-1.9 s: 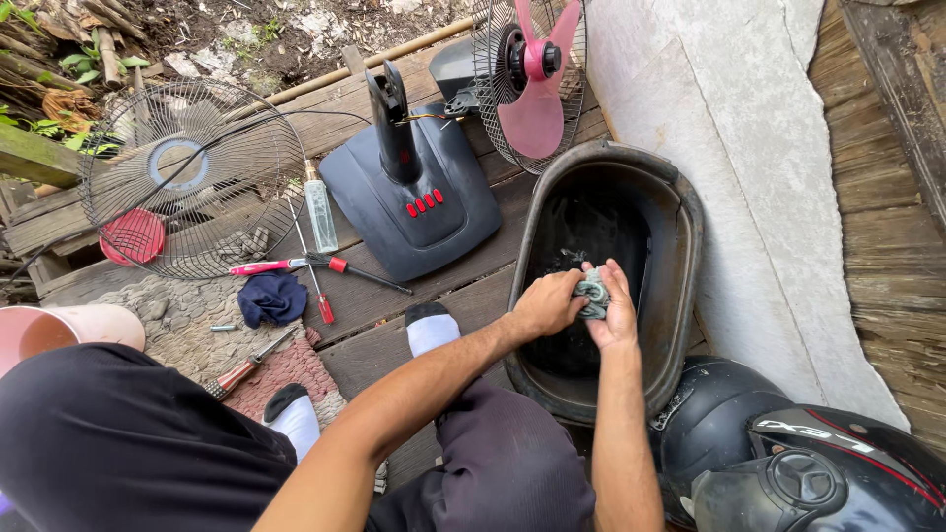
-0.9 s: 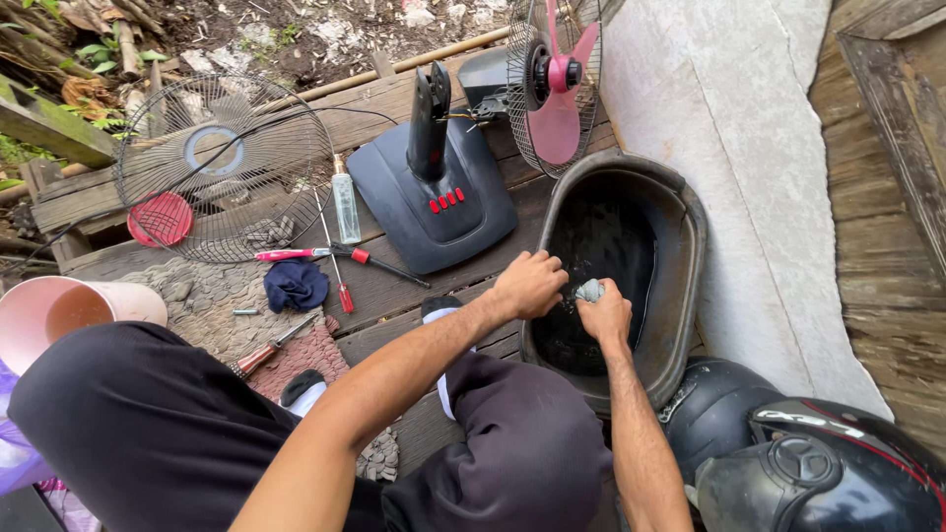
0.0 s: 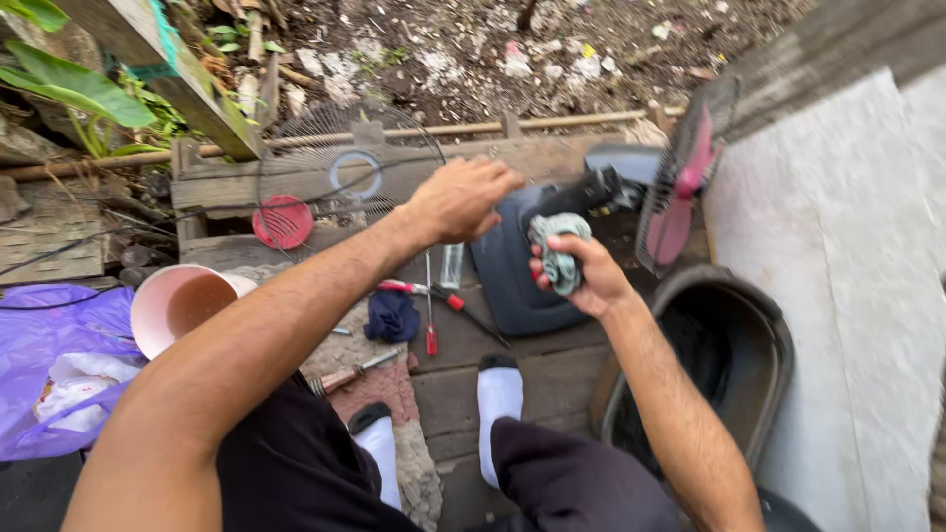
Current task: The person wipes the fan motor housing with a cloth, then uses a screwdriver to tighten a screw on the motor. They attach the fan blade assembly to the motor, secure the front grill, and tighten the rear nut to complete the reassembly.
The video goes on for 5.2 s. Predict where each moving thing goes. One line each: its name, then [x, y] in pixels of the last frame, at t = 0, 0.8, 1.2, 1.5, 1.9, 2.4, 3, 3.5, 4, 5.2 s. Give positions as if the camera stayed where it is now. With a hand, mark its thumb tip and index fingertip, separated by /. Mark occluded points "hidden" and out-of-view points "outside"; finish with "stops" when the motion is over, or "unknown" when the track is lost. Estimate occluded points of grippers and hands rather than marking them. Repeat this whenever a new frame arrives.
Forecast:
light green cloth: [559, 248] [493, 43] [485, 49] [480, 53] [474, 57] [509, 14] hidden hidden [486, 37] [529, 42]
left hand: [495, 225]/[519, 186] [480, 19]/outside [473, 23]/[458, 39] [458, 64]/[456, 59] [465, 64]/[462, 54] [511, 28]/outside [486, 54]/[487, 55] [482, 77]/[483, 77] [490, 61]/[474, 25] [507, 65]/[500, 42]
right hand: [555, 241]/[539, 234] [472, 50]/[472, 38] [470, 61]/[459, 48] [478, 59]/[480, 42] [481, 32]/[486, 40] [495, 37]/[500, 44] [500, 66]/[504, 64] [499, 36]/[504, 47] [504, 66]/outside [554, 22]/outside

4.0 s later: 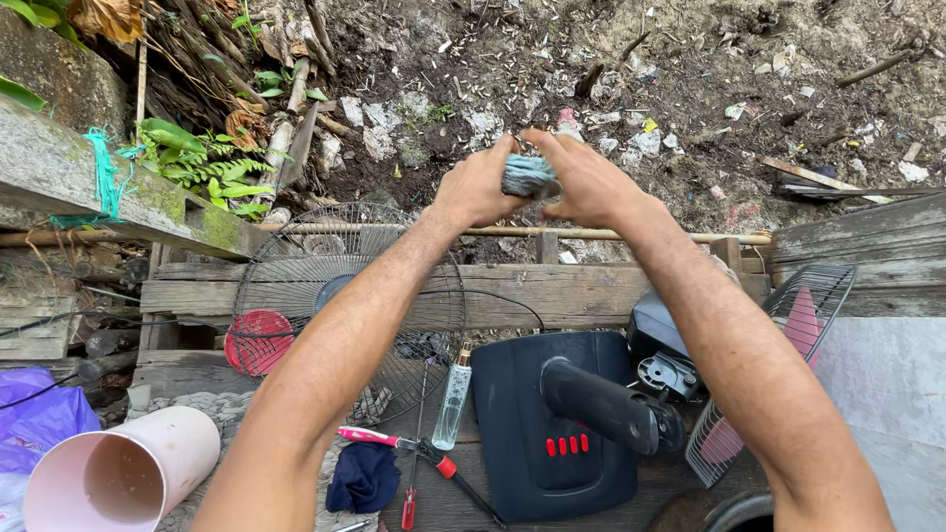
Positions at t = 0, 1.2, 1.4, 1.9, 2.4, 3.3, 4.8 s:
light green cloth: [526, 174] [572, 301] [520, 356] [533, 449] [616, 401] [522, 360] [531, 452]
left hand: [527, 201]/[513, 151] [538, 320]/[532, 289] [537, 368]/[522, 319] [557, 440]/[564, 395] [623, 429]/[627, 388] [533, 395]/[539, 363] [537, 490]/[527, 444]
right hand: [544, 213]/[526, 132] [612, 288]/[615, 258] [609, 317]/[610, 293] [687, 461]/[690, 436] [610, 458]/[622, 426] [611, 451]/[606, 431] [597, 463]/[586, 445]

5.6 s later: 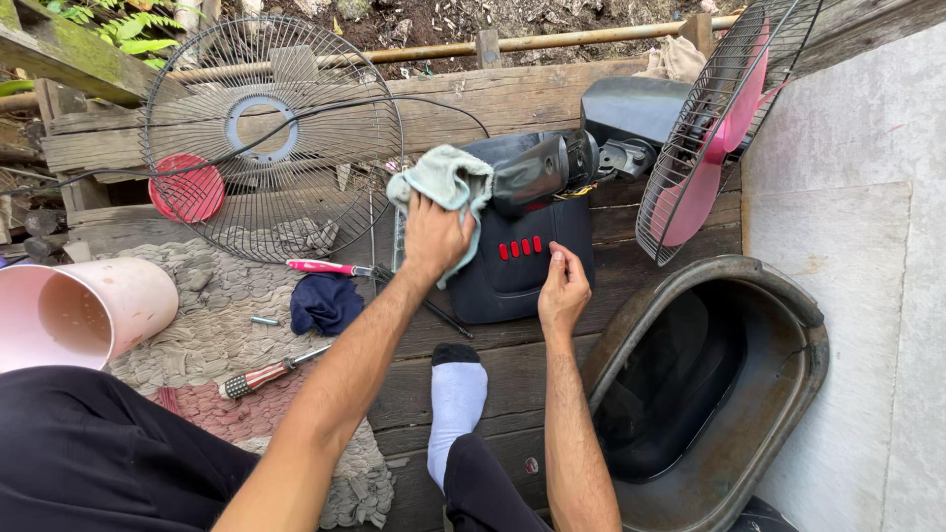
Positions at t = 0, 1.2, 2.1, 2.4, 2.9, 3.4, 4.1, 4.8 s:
light green cloth: [448, 189] [538, 263] [599, 241] [555, 270] [487, 285] [519, 248] [511, 276] [591, 242]
left hand: [472, 213]/[460, 182] [553, 303]/[562, 265] [613, 280]/[616, 246] [563, 314]/[567, 283] [482, 320]/[491, 307] [499, 260]/[501, 244] [449, 260]/[452, 242] [554, 206]/[524, 145]
right hand: [560, 252]/[554, 245] [614, 272]/[608, 262] [630, 285]/[626, 278] [594, 278]/[601, 274] [507, 278]/[528, 276] [562, 246]/[565, 233] [500, 291]/[496, 270] [544, 204]/[553, 181]

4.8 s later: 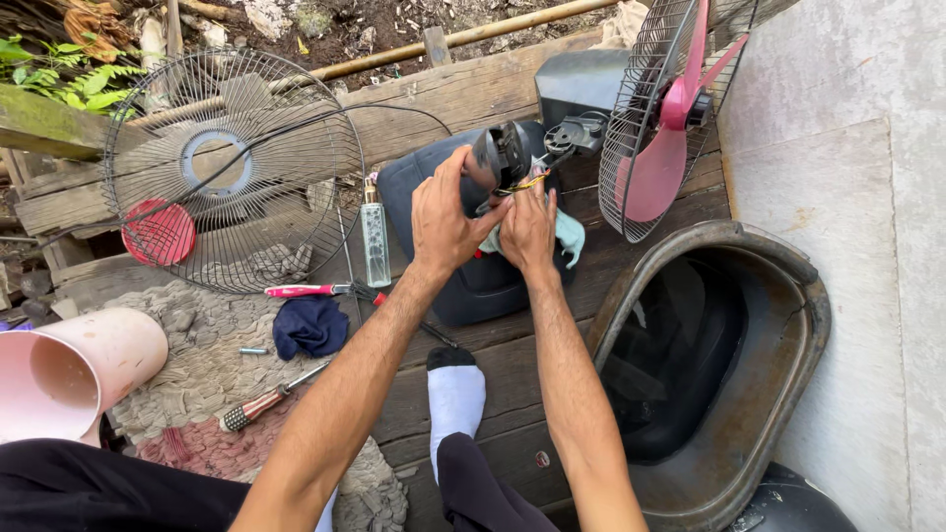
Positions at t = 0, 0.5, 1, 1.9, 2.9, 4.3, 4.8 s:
light green cloth: [559, 229] [538, 159] [540, 213] [477, 286] [468, 225] [535, 274] [488, 283]
left hand: [507, 200]/[464, 145] [504, 202]/[463, 142] [505, 201]/[462, 140] [490, 214]/[472, 142] [483, 210]/[481, 141] [422, 265]/[412, 226] [395, 258]/[387, 223]
right hand: [506, 199]/[512, 174] [488, 179]/[523, 130] [524, 218]/[542, 193] [500, 280]/[502, 249] [384, 203]/[397, 172] [521, 290]/[535, 261] [448, 302]/[436, 273]

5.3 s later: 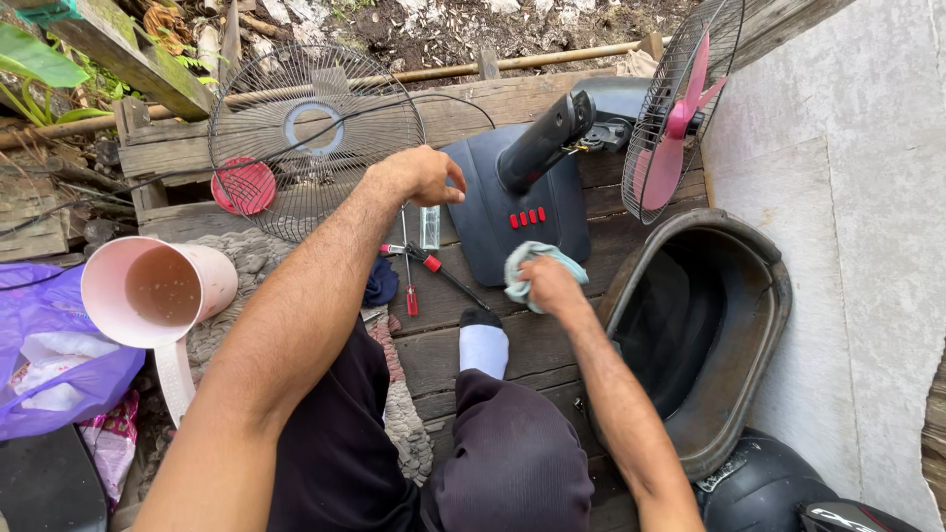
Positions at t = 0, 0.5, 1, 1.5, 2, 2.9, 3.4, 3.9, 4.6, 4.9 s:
light green cloth: [535, 270] [547, 211] [613, 164] [569, 96] [570, 39] [500, 170] [529, 245] [525, 194] [514, 232] [550, 280]
left hand: [460, 201]/[460, 192] [469, 199]/[471, 191] [475, 192]/[472, 172] [472, 189]/[470, 167] [468, 180]/[454, 166] [452, 179]/[438, 166] [446, 179]/[434, 164] [446, 185]/[442, 164] stops
right hand: [531, 280]/[516, 273] [517, 217]/[522, 199] [631, 173]/[648, 152] [588, 72]/[577, 83] [569, 44]/[588, 35] [479, 171]/[492, 141] [544, 231]/[541, 228] [524, 197]/[549, 199] [522, 250]/[528, 231] [559, 290]/[576, 263]

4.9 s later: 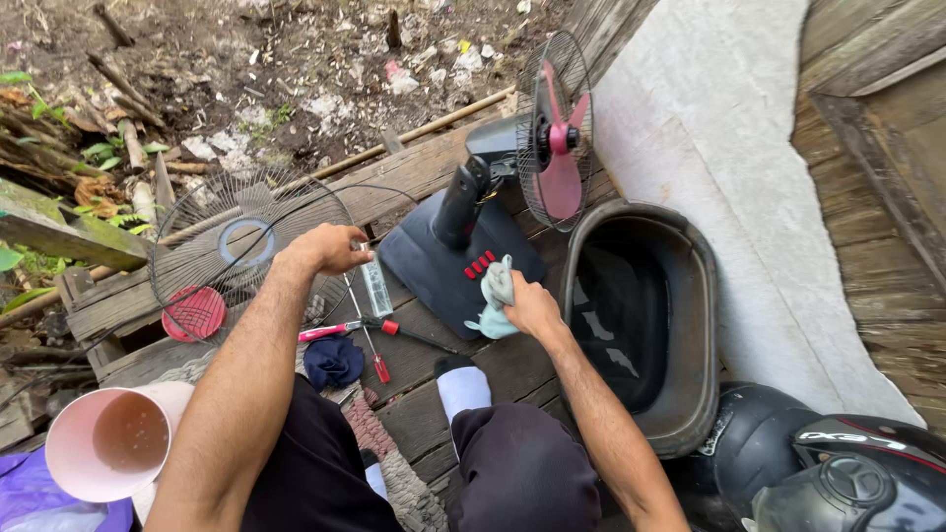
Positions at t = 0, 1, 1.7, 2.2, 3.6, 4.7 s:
light green cloth: [495, 300] [528, 324] stops
long red-handled screwdriver: [368, 341] [368, 341] [368, 341] [368, 341] [372, 337] [430, 358]
left hand: [371, 258]/[363, 240] [341, 282]/[340, 259] [296, 333]/[289, 304] [302, 334]/[293, 307] [385, 419]/[383, 410] [397, 429]/[387, 430]
right hand: [505, 305]/[511, 278] [539, 316]/[523, 290] [453, 235]/[470, 220] [445, 212]/[460, 204] [374, 351]/[386, 332] [427, 357]/[425, 355]

